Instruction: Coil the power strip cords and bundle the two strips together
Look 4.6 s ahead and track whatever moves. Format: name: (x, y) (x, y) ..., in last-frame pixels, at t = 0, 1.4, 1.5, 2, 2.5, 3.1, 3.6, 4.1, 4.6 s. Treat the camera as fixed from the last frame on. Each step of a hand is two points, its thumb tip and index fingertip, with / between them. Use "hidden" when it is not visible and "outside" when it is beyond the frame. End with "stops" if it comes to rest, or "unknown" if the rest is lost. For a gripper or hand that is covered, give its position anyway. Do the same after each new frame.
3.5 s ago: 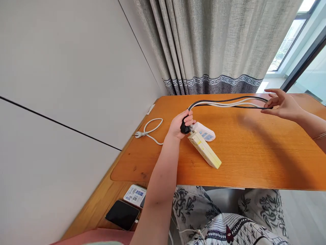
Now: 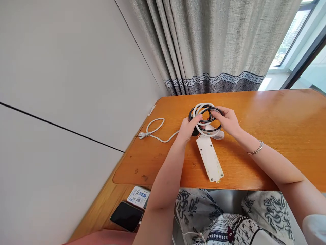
cream-yellow power strip with black cord: (210, 159) (212, 159) (212, 159) (212, 160) (211, 157) (211, 156) (212, 161) (210, 163) (209, 168)
white power strip with blue sockets and white cord: (215, 134) (216, 135) (217, 135) (223, 135) (221, 135) (223, 131) (214, 129) (218, 134) (224, 137)
left hand: (204, 115)/(203, 121) (209, 120)/(207, 128) (210, 120)/(207, 128) (211, 121)/(210, 125) (210, 122)/(208, 122) (216, 125)/(211, 126) (206, 118)/(208, 124) (201, 115)/(204, 121) (202, 117)/(205, 121)
right hand: (210, 111)/(208, 114) (210, 116)/(210, 110) (210, 116)/(209, 111) (211, 113)/(208, 109) (210, 116)/(206, 111) (215, 113)/(210, 106) (210, 122)/(204, 105) (204, 138)/(199, 110) (205, 131)/(204, 127)

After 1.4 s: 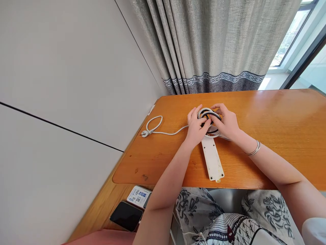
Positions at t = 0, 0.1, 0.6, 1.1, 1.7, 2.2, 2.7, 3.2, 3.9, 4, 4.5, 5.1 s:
cream-yellow power strip with black cord: (212, 159) (212, 159) (213, 159) (212, 156) (211, 156) (212, 160) (210, 162) (209, 167) (209, 137) (211, 132) (215, 132) (206, 152)
white power strip with blue sockets and white cord: (216, 134) (217, 134) (223, 135) (221, 134) (223, 131) (214, 128) (218, 134) (225, 137) (224, 126) (228, 121) (228, 121) (218, 137)
left hand: (209, 119)/(207, 128) (210, 119)/(207, 128) (211, 120)/(210, 124) (210, 121)/(208, 121) (216, 125)/(211, 125) (206, 117)/(208, 123) (201, 114)/(204, 120) (202, 116)/(205, 120) (182, 119)/(186, 117) (182, 125)/(183, 121) (180, 111)/(183, 115) (194, 109)/(212, 117)
right hand: (210, 115)/(210, 110) (210, 115)/(209, 110) (211, 113)/(207, 108) (210, 116)/(206, 110) (215, 112)/(210, 106) (210, 121)/(204, 104) (204, 138)/(199, 109) (205, 130)/(204, 126) (242, 88)/(228, 95) (250, 86)/(233, 91) (253, 83)/(233, 89) (226, 100)/(222, 108)

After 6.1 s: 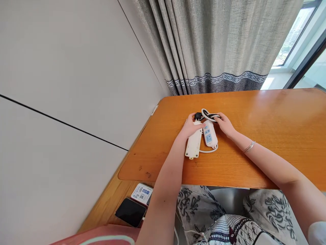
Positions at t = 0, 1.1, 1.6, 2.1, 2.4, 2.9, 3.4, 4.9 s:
cream-yellow power strip with black cord: (194, 142) hidden hidden (147, 125) stops
white power strip with blue sockets and white cord: (209, 134) hidden hidden (165, 123) stops

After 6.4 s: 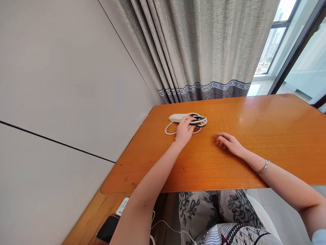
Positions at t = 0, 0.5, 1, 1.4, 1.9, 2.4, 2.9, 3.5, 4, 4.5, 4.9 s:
cream-yellow power strip with black cord: (178, 118) (202, 117) (201, 117) (200, 118) (199, 118) (196, 118) (197, 117) (197, 118) (198, 121) (197, 123) (195, 120)
white power strip with blue sockets and white cord: (194, 124) (195, 139) (189, 139) (186, 141) (189, 141) (187, 143) (189, 142) (187, 144) (190, 144) (188, 145) (197, 150)
left hand: (192, 125)/(195, 119) (210, 140)/(214, 130) (206, 133)/(204, 126) (207, 134)/(203, 125) (218, 148)/(207, 123) (215, 139)/(204, 126) (219, 144)/(204, 126) (213, 141)/(204, 123) (216, 146)/(210, 127) (212, 137)/(212, 129) (196, 126)/(197, 126)
right hand: (218, 138)/(214, 137) (220, 134)/(220, 133) (220, 138)/(216, 134) (218, 138)/(218, 135) (222, 133)/(226, 134) (219, 138)/(223, 135) (218, 140)/(222, 133) (221, 139)/(218, 134) (220, 143)/(217, 130) (235, 125)/(233, 129) (256, 111)/(256, 114)

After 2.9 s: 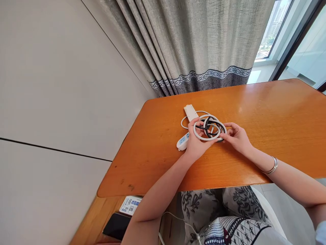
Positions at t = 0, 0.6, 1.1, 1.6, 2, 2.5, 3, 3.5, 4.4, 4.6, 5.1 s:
cream-yellow power strip with black cord: (191, 113) (191, 114) (193, 117) (192, 120) (188, 116) (176, 123) (162, 128) (165, 126) (191, 123) (190, 126) (189, 119)
white power strip with blue sockets and white cord: (184, 141) (183, 142) (187, 142) (184, 142) (194, 149) (192, 151) stops
left hand: (219, 140)/(201, 121) (212, 137)/(201, 118) (215, 143)/(208, 122) (211, 133)/(211, 123) (192, 121)/(194, 121) (148, 113)/(153, 119) (126, 121)/(130, 124) (124, 117)/(132, 123) (183, 75)/(183, 86) (182, 78)/(184, 87) (149, 69)/(157, 75)
right hand: (218, 136)/(221, 127) (221, 134)/(217, 129) (219, 139)/(217, 125) (237, 119)/(234, 123) (260, 100)/(260, 105) (266, 97)/(263, 103) (307, 99)/(297, 100) (273, 99)/(272, 96) (203, 112)/(202, 111) (211, 97)/(208, 102) (215, 104)/(211, 93)

